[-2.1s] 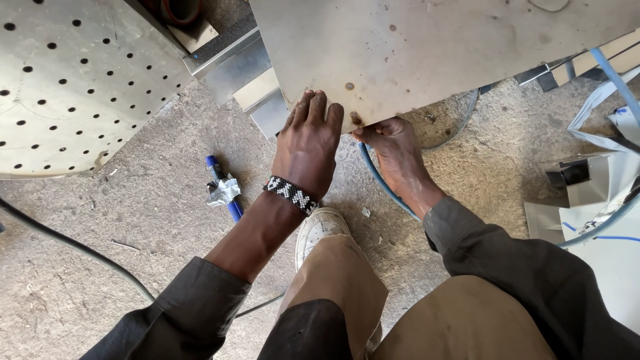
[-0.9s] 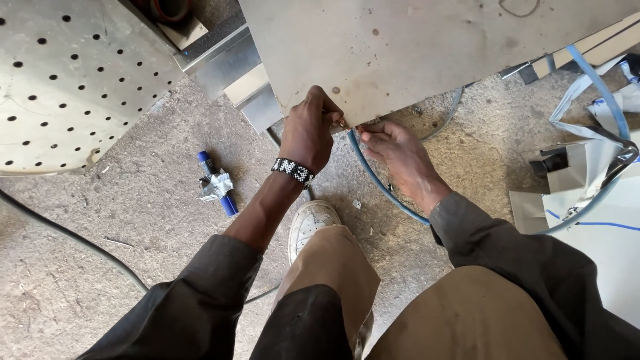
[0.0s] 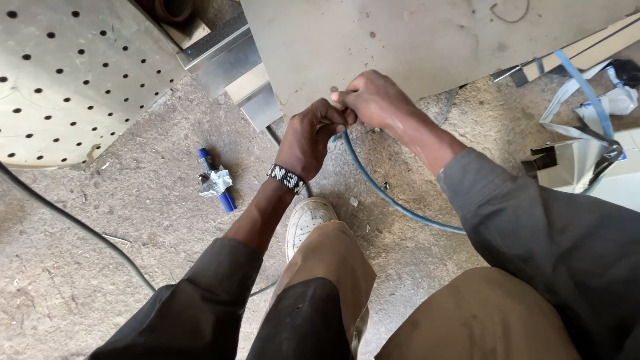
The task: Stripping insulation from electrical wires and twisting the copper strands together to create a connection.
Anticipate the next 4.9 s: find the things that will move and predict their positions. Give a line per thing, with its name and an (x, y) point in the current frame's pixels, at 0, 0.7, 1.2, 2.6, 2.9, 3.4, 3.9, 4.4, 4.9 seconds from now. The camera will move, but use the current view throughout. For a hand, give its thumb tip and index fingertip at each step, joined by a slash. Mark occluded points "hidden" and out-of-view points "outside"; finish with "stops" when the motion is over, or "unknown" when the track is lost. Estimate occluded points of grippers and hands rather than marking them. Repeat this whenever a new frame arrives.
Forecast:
left hand: (343, 124)/(342, 124) (340, 123)/(364, 113) (330, 130)/(337, 131) (316, 104)/(335, 95) (333, 123)/(349, 122) (334, 125)/(330, 122) (335, 111)/(336, 127) (314, 117)/(352, 106) (330, 119)/(325, 121)
right hand: (336, 98)/(345, 118) (344, 97)/(349, 96) (379, 88)/(381, 88) (374, 91)/(376, 92) stops

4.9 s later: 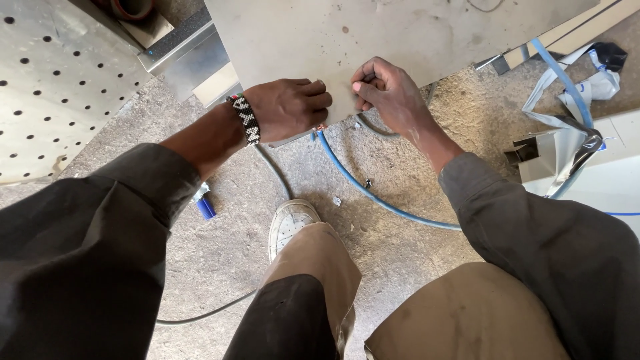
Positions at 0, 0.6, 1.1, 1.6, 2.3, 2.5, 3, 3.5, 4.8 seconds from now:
left hand: (310, 118)/(304, 121) (306, 115)/(309, 133) (304, 126)/(324, 118) (314, 120)/(311, 121) (318, 132)/(314, 138) (316, 126)/(312, 120) (316, 120)/(314, 125) (310, 93)/(301, 67) unknown
right hand: (353, 84)/(354, 86) (353, 84)/(353, 86) (355, 88)/(353, 84) (356, 89)/(353, 85) (354, 87)/(351, 84) (364, 76)/(357, 81) (380, 86)/(372, 92) (498, 63)/(488, 63) unknown

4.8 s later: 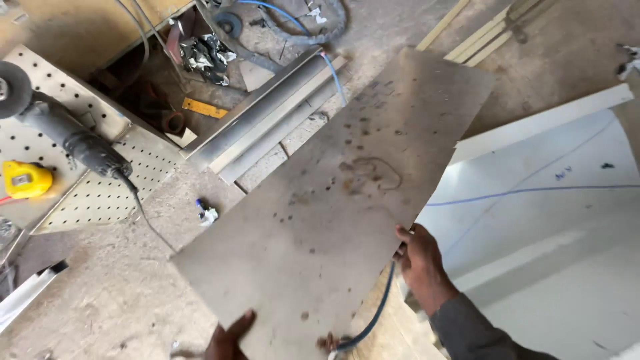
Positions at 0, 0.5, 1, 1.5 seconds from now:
blue cable with stripped copper end: (380, 310) (299, 335) outside outside
stained rectangular metal sheet: (335, 200) (279, 245) (244, 224) (244, 224)
right hand: (399, 224)/(403, 225) (346, 334)/(352, 324) (304, 303)/(299, 305) (370, 222)/(360, 223)

